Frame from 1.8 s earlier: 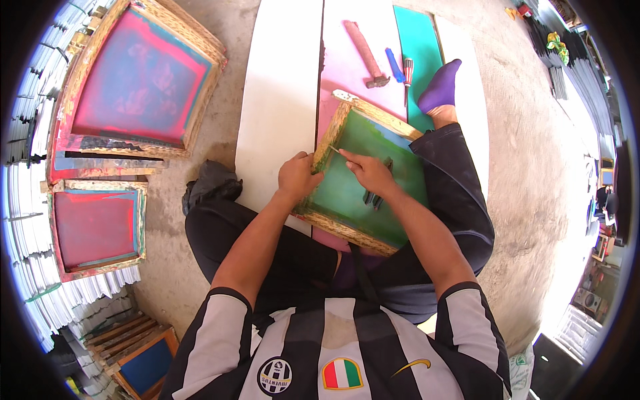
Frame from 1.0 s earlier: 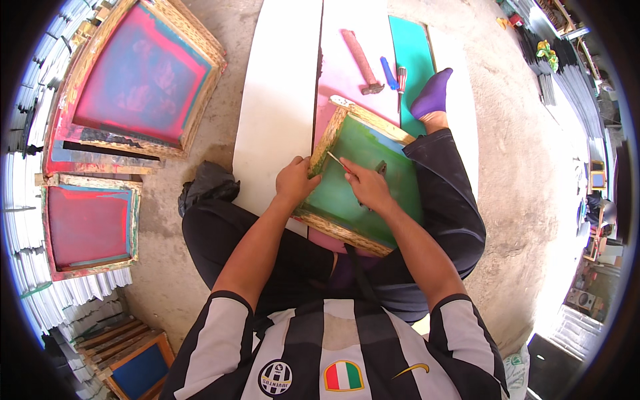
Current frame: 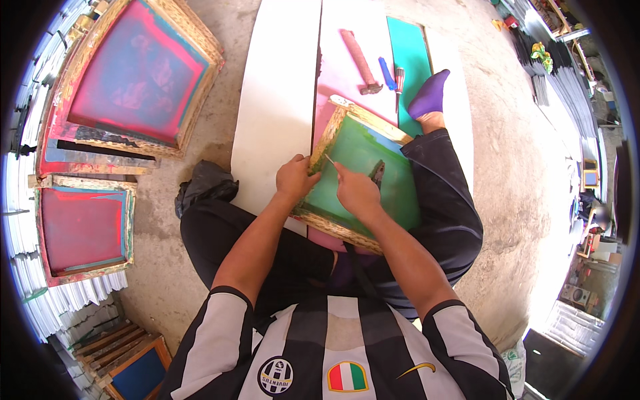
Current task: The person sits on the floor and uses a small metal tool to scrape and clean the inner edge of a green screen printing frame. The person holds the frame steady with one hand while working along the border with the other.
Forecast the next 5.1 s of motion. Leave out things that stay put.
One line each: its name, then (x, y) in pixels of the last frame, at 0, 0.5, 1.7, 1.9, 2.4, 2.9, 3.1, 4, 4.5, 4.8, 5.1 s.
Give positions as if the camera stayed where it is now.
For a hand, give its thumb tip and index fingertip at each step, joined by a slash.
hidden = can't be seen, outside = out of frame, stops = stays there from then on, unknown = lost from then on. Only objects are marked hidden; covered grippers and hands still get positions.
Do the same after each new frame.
wooden screen printing frame with green mesh: (360, 177) (362, 177) (362, 177) (361, 176) (367, 177) (375, 185) (373, 183) (366, 183) stops
small red-handled screwdriver: (338, 168) (342, 168) (340, 166) (339, 169) (346, 162) (348, 160) (356, 165) (350, 167) (344, 169) (341, 168) (348, 167)
left hand: (319, 175)/(311, 165) (319, 174)/(312, 163) (318, 175)/(311, 162) (318, 175)/(308, 165) (318, 180)/(307, 170) (330, 197)/(319, 195) (332, 193)/(318, 185) (330, 184)/(318, 174) stops
right hand: (341, 179)/(338, 168) (343, 173)/(338, 161) (341, 169)/(334, 161) (342, 169)/(335, 163) (345, 171)/(345, 159) (349, 170)/(349, 153) (356, 174)/(355, 157) (354, 176)/(348, 166) (350, 180)/(344, 169) (345, 179)/(340, 166) (349, 174)/(343, 162)

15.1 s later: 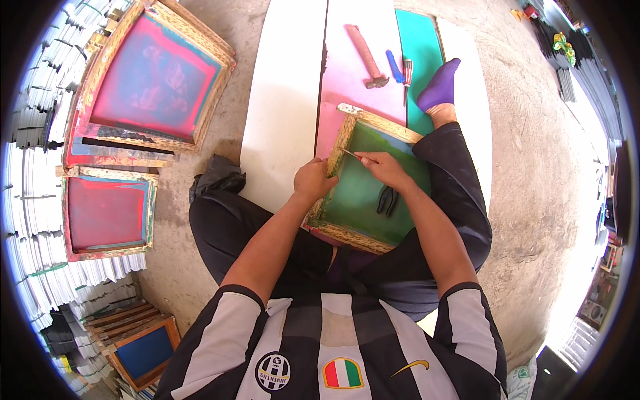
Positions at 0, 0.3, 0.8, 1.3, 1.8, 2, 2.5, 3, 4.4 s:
right hand: (362, 160)/(356, 153) (362, 158)/(355, 160) (365, 173)/(359, 160) (363, 181)/(357, 162) (360, 179)/(355, 162) (359, 177)/(353, 161) (359, 168)/(352, 157) (362, 165)/(357, 157) (363, 174)/(354, 161)

